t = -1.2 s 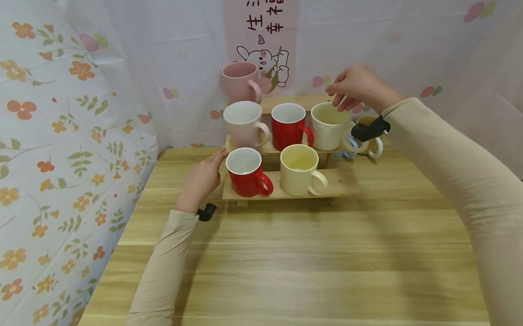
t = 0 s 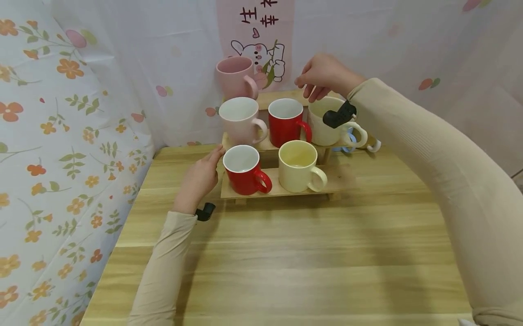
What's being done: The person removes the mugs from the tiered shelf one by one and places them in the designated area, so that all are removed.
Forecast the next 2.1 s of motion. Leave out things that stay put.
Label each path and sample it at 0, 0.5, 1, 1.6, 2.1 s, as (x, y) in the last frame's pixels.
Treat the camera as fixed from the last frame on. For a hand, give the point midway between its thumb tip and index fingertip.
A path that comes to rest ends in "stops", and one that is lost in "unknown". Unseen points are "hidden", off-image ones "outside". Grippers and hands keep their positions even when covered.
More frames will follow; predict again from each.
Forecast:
right hand: (302, 85) (293, 79) (281, 80) (258, 85) (250, 91)

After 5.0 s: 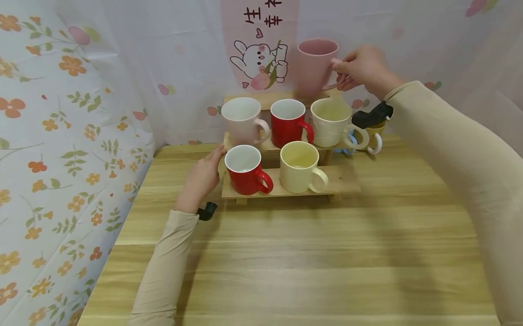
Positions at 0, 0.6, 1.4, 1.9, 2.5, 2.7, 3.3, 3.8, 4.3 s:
dusty pink mug: (315, 65) (341, 64) (374, 73) (398, 80) (415, 92) (416, 100) (410, 117) (405, 125) (402, 128)
right hand: (337, 69) (365, 66) (397, 77) (419, 85) (437, 100) (436, 107) (424, 126) (421, 132) (417, 137)

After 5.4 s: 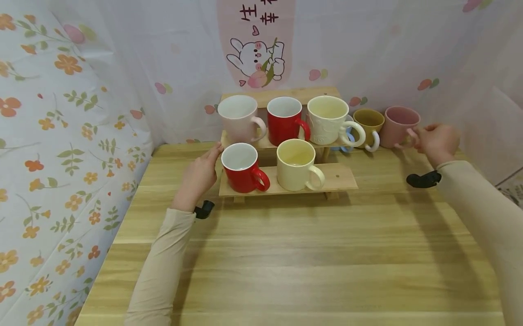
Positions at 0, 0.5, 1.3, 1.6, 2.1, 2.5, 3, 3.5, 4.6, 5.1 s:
cream embossed mug: (327, 120) (327, 120) (327, 120) (327, 120) (327, 120) (327, 120) (327, 119) (335, 122) (386, 132) (378, 147)
right hand: (424, 127) (418, 124) (400, 127) (392, 128) (369, 129) (358, 130) (356, 132) (367, 132) (418, 148) (411, 160)

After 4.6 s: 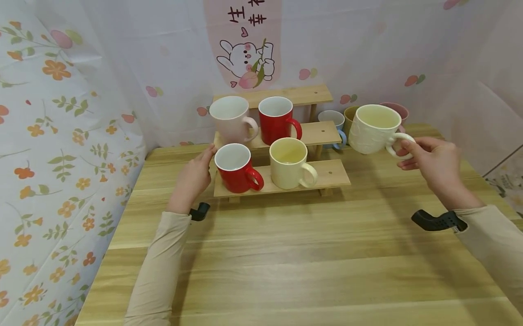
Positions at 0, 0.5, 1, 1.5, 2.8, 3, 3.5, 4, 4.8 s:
cream embossed mug: (374, 129) (368, 142) (357, 153) (349, 153) (340, 146) (340, 145) (339, 146) (338, 142) (338, 142)
right hand: (405, 142) (399, 154) (385, 165) (376, 164) (361, 161) (360, 162) (361, 160) (369, 153) (340, 145)

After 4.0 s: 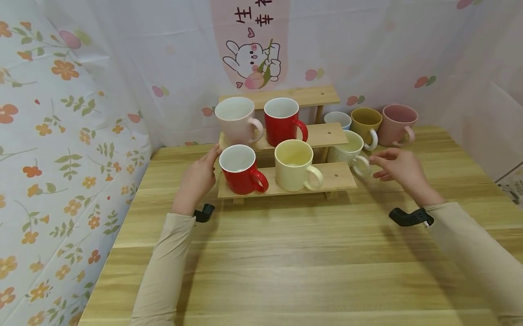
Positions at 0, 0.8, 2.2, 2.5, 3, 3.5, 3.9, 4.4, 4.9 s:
red mug with white interior: (281, 120) (281, 120) (281, 120) (282, 120) (295, 120) (319, 117) (347, 116) (376, 119) (393, 132)
right hand: (377, 156) (347, 148) (302, 134) (304, 133) (316, 132) (341, 128) (371, 129) (398, 132) (414, 146)

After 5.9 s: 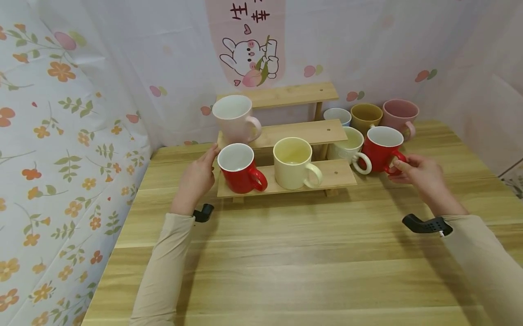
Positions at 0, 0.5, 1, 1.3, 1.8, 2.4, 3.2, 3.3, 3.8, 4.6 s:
red mug with white interior: (382, 149) (380, 148) (378, 146) (377, 143) stops
right hand: (398, 162) (394, 161) (389, 159) (387, 156) (385, 155) (387, 155) (384, 145) (380, 144) (362, 139) (337, 139)

